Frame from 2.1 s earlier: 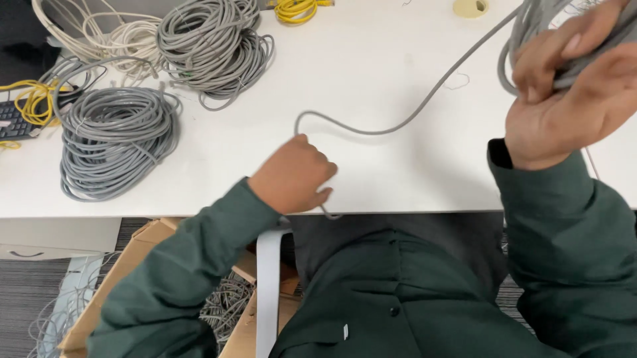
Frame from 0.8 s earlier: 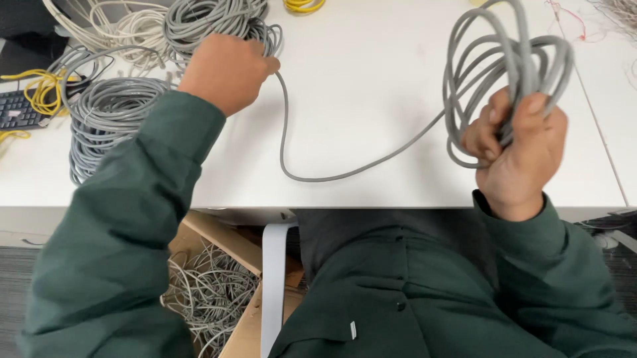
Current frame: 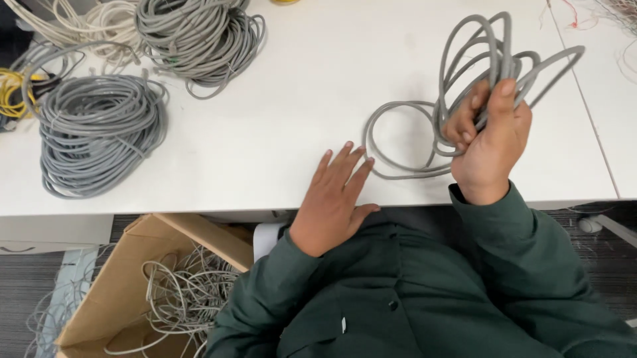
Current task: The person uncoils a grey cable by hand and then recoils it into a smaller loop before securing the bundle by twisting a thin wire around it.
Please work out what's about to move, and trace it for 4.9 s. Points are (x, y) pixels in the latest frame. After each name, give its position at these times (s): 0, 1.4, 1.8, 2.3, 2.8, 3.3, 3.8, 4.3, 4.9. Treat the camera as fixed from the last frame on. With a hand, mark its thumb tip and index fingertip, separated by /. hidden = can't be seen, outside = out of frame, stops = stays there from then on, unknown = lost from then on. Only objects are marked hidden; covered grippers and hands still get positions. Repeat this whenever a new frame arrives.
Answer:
grey network cable: (476, 87) (551, 66) (524, 73) (483, 85) (503, 85) (437, 101) (424, 131) (429, 145) (436, 153)
left hand: (376, 205)/(370, 161) (263, 84)/(269, 83) (236, 94)/(235, 79) (302, 149)/(318, 104) (384, 158)/(369, 158) (427, 177)/(415, 160) (413, 132)/(422, 64) (401, 151)/(428, 89) (432, 126)/(427, 108)
right hand: (517, 83)/(474, 115) outside/(590, 128) outside/(567, 124) (566, 79)/(510, 119) (579, 87)/(522, 127) (417, 137)/(428, 136) (438, 169)/(443, 168) (447, 184)/(456, 182) (480, 168)/(437, 150)

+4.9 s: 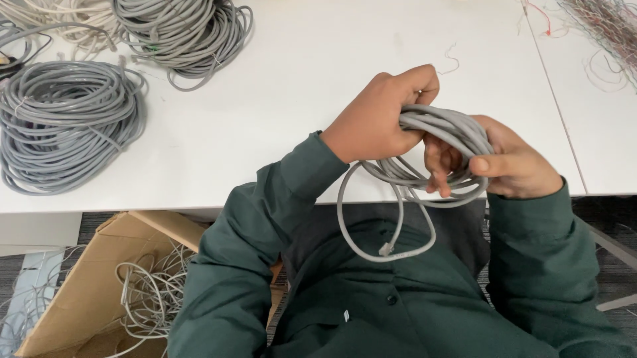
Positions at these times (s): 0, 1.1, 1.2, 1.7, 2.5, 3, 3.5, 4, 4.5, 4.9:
grey network cable: (428, 154) (586, 73) (587, 72) (629, 45) (516, 63) outside (522, 63) (603, 33) (549, 51) (462, 87)
left hand: (423, 127)/(420, 109) (442, 156)/(429, 134) (447, 159)/(477, 193) (413, 215)/(387, 208) (376, 211)/(380, 133) (371, 212)/(351, 202) (415, 199)/(395, 193) (378, 183)/(345, 186) (375, 207)/(363, 210) (397, 243)/(366, 230)
right hand: (472, 171)/(428, 152) outside outside (636, 70)/(618, 95) outside/(607, 75) outside/(620, 75) (493, 86)/(495, 100) outside outside (447, 127)/(446, 124)

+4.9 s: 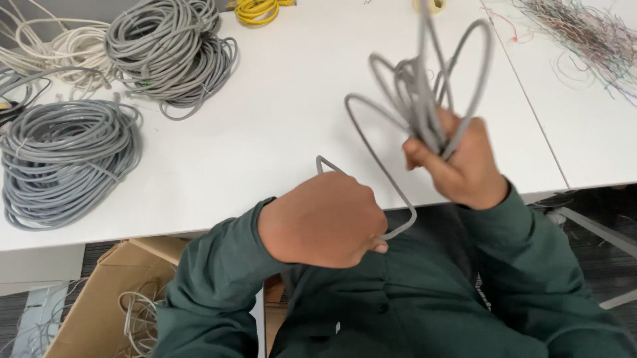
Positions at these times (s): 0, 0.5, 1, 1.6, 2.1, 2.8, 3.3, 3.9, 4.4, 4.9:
grey network cable: (423, 99) (393, 151) (406, 162) (410, 177) (437, 133) (441, 124) (403, 142) (379, 154) (371, 163) (362, 157)
left hand: (380, 248)/(350, 239) (392, 126)/(369, 113) (378, 177)/(383, 107) (377, 157)/(372, 148) (363, 161)/(362, 134) (379, 165)/(357, 130) (372, 154)/(332, 141) (355, 155)/(351, 153) (355, 155)/(351, 153) (339, 138)/(326, 135)
right hand: (415, 136)/(416, 134) (421, 166)/(404, 165) (426, 183)/(420, 184) (430, 187)/(413, 184) (495, 109)/(474, 129) (525, 122)/(489, 138) (478, 149)/(453, 168) (415, 155)/(440, 96) (385, 158)/(389, 155) (378, 148)/(376, 152)

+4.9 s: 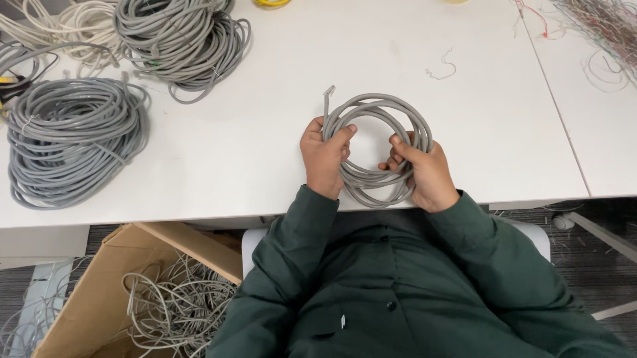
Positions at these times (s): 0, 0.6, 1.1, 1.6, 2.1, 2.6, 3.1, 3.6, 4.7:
grey network cable: (376, 147) (376, 132) (373, 146) (371, 150) (371, 147) (367, 147) (369, 149) (373, 146) (371, 136)
left hand: (353, 126)/(339, 123) (343, 139)/(330, 90) (342, 143)/(342, 113) (342, 140)/(345, 110) (365, 127)/(358, 107) (372, 182)/(376, 162) (385, 206)/(368, 155) (388, 193)/(339, 124) (395, 174)/(389, 157)
right hand: (394, 139)/(391, 143) (389, 116)/(408, 98) (383, 132)/(396, 117) (378, 136)/(383, 103) (380, 126)/(391, 119) (381, 126)/(395, 122) (378, 132)/(386, 108) (382, 129)/(384, 106) (392, 119)/(374, 94)

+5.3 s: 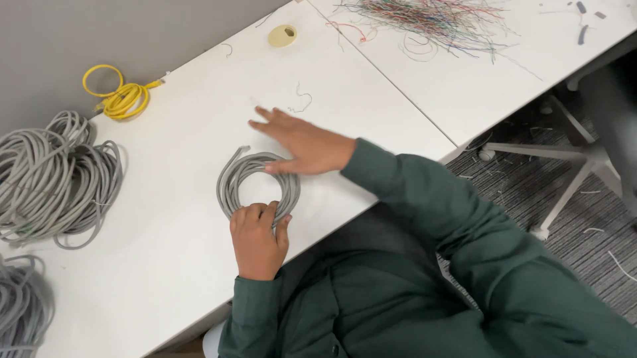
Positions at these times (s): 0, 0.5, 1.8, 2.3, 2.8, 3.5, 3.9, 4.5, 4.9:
thin orange tie wire: hidden hidden hidden (380, 64) (312, 171) (268, 193) (267, 206) (277, 207) (277, 205)
left hand: (285, 217)/(276, 203) (287, 218)/(276, 204) (284, 217)/(271, 204) (285, 218)/(274, 206) (279, 222)/(269, 214) (282, 227)/(259, 214) (281, 228)/(265, 204) (282, 226)/(269, 208) (294, 223)/(272, 206)
right hand: (271, 168)/(255, 120) (420, 15)/(424, 13) unknown

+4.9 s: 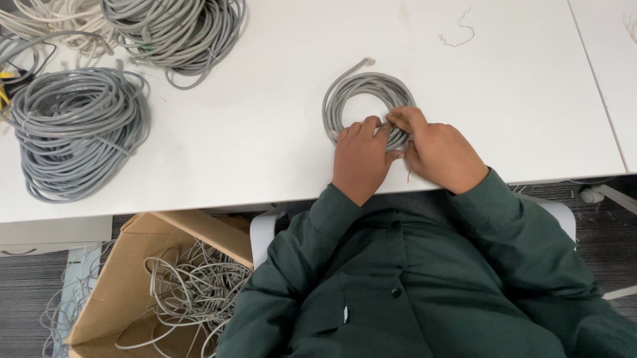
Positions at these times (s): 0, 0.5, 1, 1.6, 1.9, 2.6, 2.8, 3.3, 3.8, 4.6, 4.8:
grey network cable: (369, 112) (367, 108) (362, 106) (366, 118) (362, 113) (359, 115) (357, 116) (358, 115) (357, 116) (368, 123) (365, 127)
thin orange tie wire: (394, 130) (401, 137) (388, 137) (387, 146) (393, 154) (390, 159) (390, 160) (385, 142) (381, 148) (393, 138) (396, 136)
left hand: (402, 157)/(388, 130) (395, 143)/(385, 138) (391, 143)/(380, 132) (390, 149)/(383, 129) (384, 156)/(383, 136) (376, 162)/(377, 134) (374, 160)/(375, 136) (375, 147)/(374, 130) (376, 158)/(376, 142) (381, 158)/(391, 148) (391, 157)/(397, 152)
right hand: (412, 144)/(399, 112) (408, 141)/(403, 119) (417, 145)/(391, 113) (392, 163)/(389, 125) (395, 165)/(385, 133) (396, 161)/(381, 133) (397, 162)/(380, 135) (384, 158)/(377, 118) (383, 158)/(373, 123) (398, 147)/(388, 120) (396, 149)/(394, 113)

